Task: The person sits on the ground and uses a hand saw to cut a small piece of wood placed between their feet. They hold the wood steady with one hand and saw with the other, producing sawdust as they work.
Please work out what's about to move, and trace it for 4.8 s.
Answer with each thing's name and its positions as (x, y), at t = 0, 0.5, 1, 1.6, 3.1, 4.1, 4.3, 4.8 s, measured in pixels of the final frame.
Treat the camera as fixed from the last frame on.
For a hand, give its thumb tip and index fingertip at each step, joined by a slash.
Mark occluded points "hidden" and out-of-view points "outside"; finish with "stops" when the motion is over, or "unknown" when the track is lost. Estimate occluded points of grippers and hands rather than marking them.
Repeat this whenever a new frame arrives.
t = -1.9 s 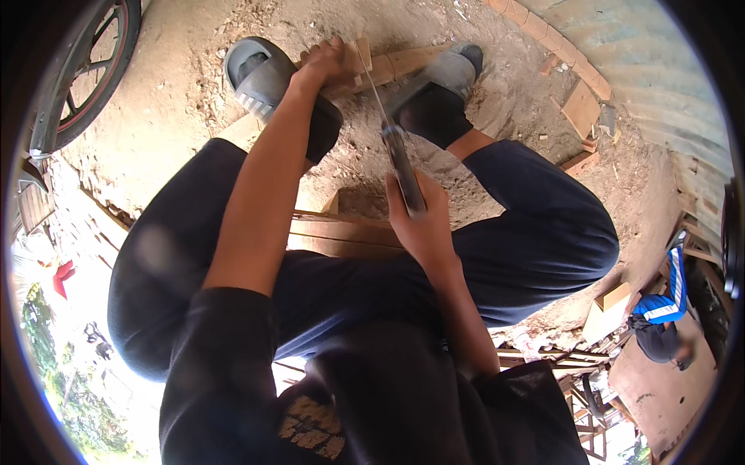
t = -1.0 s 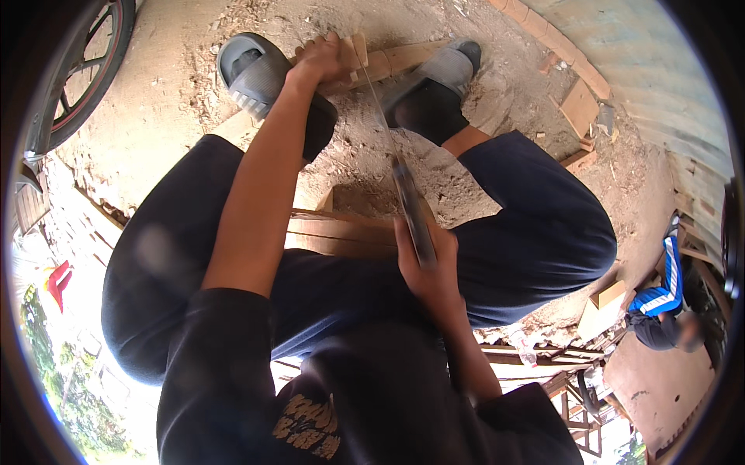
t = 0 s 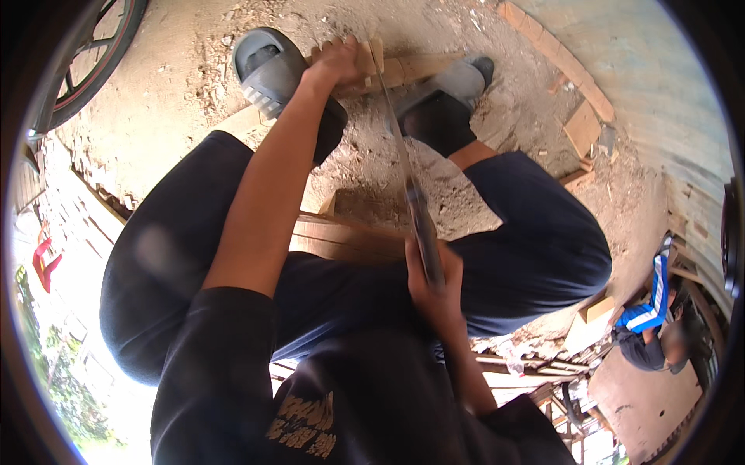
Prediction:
hand saw with dark handle: (411, 180) (400, 124) (405, 167) (408, 163) (419, 207) (440, 223) (422, 186) (432, 218)
left hand: (359, 84)/(350, 47) (365, 84)/(357, 45) (360, 83)/(353, 46) (359, 81)/(351, 46) (366, 85)/(355, 51) (369, 71)/(355, 46) (368, 81)/(353, 50) (365, 81)/(352, 53)
right hand: (412, 242)/(413, 248) (404, 193)/(404, 189) (404, 218)/(407, 227) (407, 219)/(408, 222) (422, 265)/(424, 274) (440, 271)/(441, 281) (425, 245)/(428, 255) (436, 285)/(438, 289)

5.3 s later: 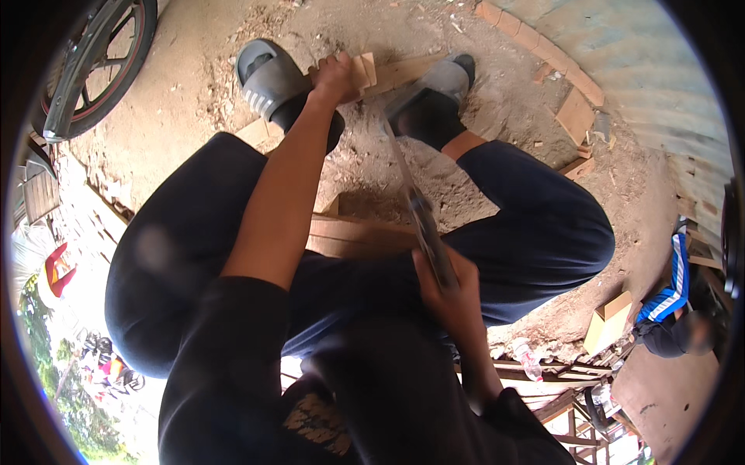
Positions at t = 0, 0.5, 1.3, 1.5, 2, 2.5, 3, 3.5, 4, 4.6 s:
hand saw with dark handle: (413, 193) (440, 201) (462, 121) (457, 120) (457, 124) (453, 129) (398, 118) (397, 104) (385, 109) (380, 111)
small wooden board: (353, 73) (359, 68) (353, 71) (348, 73) (350, 88) (339, 93) (350, 78) (346, 81) (348, 83) (346, 76)
left hand: (353, 87)/(340, 62) (363, 89)/(348, 60) (366, 88)/(354, 53) (352, 73)/(355, 54) (359, 103)/(348, 67) (342, 105)/(334, 69) (356, 98)/(343, 62) (331, 58)/(331, 57) (342, 57)/(334, 66) (338, 53)/(332, 49)
right hand: (418, 254)/(422, 257) (449, 264)/(452, 256) (490, 178)/(484, 163) (483, 176)/(474, 167) (475, 180)/(471, 189) (468, 195)/(467, 203) (409, 176)/(413, 181) (404, 155)/(406, 163) (392, 156)/(398, 169) (380, 150)/(388, 166)

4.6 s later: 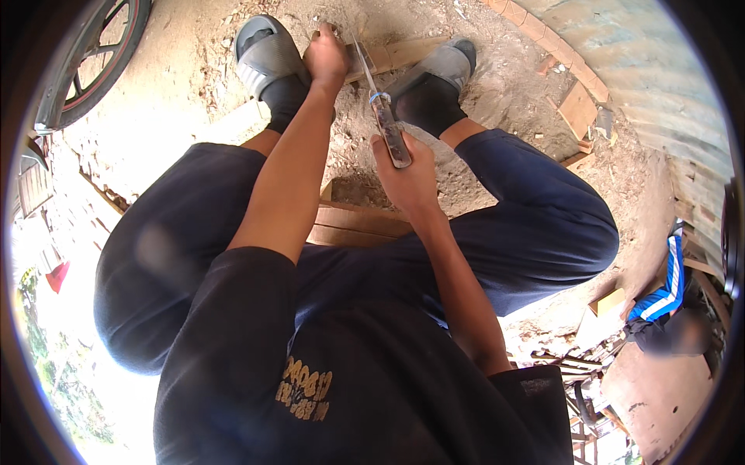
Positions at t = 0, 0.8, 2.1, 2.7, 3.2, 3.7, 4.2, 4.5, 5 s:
hand saw with dark handle: (377, 96) (390, 141) (406, 176) (411, 182) (406, 170) (403, 167) (402, 165) (404, 161) (414, 181)
left hand: (336, 37)/(330, 32) (331, 29)/(327, 43) (330, 24)/(323, 37) (330, 24)/(329, 41) (343, 31)/(333, 36) (357, 74)/(333, 41) (355, 74)/(341, 43) (355, 74)/(338, 41) (349, 73)/(341, 39)
right hand: (376, 137)/(384, 154) (396, 216)/(400, 226) (411, 231)/(417, 243) (413, 244)/(418, 249) (412, 232)/(419, 246) (403, 225)/(407, 230) (405, 224)/(410, 234) (407, 221)/(412, 231) (417, 238)/(420, 239)

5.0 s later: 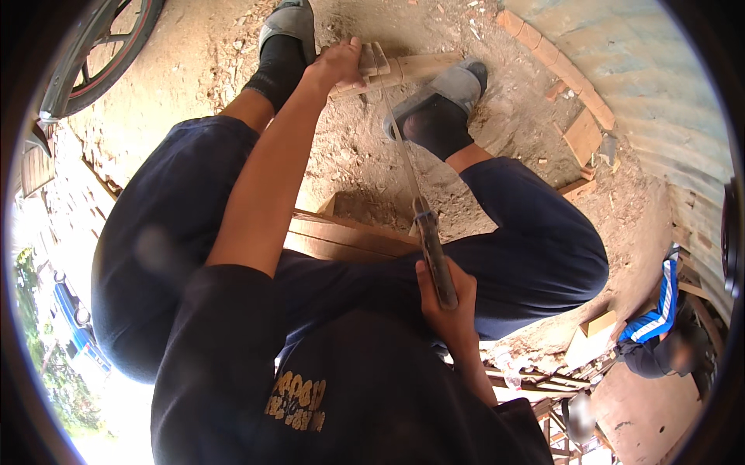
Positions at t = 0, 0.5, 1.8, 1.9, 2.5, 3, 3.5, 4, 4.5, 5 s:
hand saw with dark handle: (419, 203) (398, 134) (398, 138) (403, 144) (394, 106) (404, 174) (394, 105) (405, 196) (408, 163) (422, 197)
right hand: (419, 259)/(421, 260) (398, 205)/(403, 216) (402, 211)/(402, 206) (404, 212)/(401, 197) (394, 178)/(394, 177) (398, 215)/(402, 230) (388, 159)/(390, 169) (401, 248)/(406, 263) (405, 221)/(411, 238) (422, 258)/(425, 266)

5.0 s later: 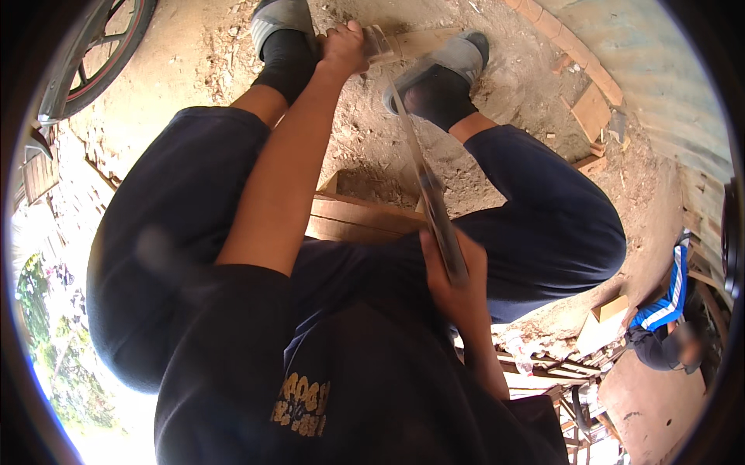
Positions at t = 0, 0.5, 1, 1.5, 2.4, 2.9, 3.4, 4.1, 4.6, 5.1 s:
hand saw with dark handle: (424, 171) (419, 146) (429, 166) (428, 154) (420, 122) (438, 194) (421, 129) (415, 135) (441, 188) (419, 132)
right hand: (426, 235)/(429, 244) (424, 221)/(425, 213) (431, 236)/(433, 225) (429, 227)/(435, 243) (425, 194)/(427, 197) (437, 242)/(441, 252) (423, 201)/(429, 214) (417, 202)/(423, 212) (438, 241)/(443, 250) (424, 198)/(426, 206)

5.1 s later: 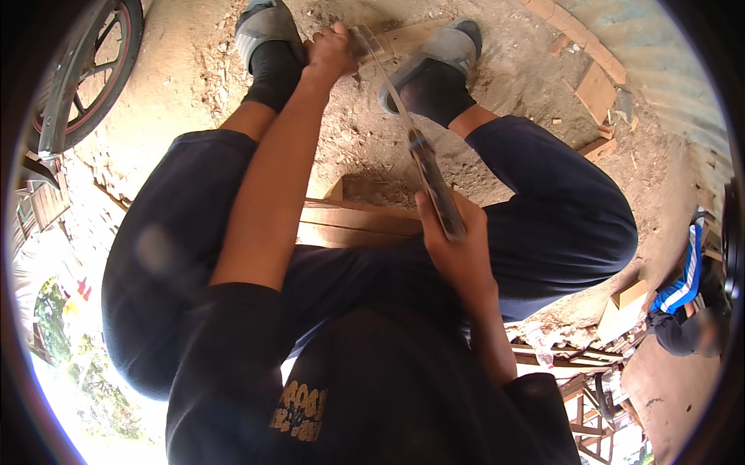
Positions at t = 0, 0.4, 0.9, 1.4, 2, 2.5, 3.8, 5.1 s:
hand saw with dark handle: (414, 134) (437, 178) (416, 143) (447, 198) (435, 167) (412, 146) (423, 170) (425, 180)
right hand: (425, 202)/(429, 209) (441, 238)/(442, 241) (426, 215)/(426, 217) (446, 247)/(455, 262) (440, 241)/(444, 246) (426, 218)/(428, 227) (422, 223)/(428, 235) (430, 236)/(433, 250)

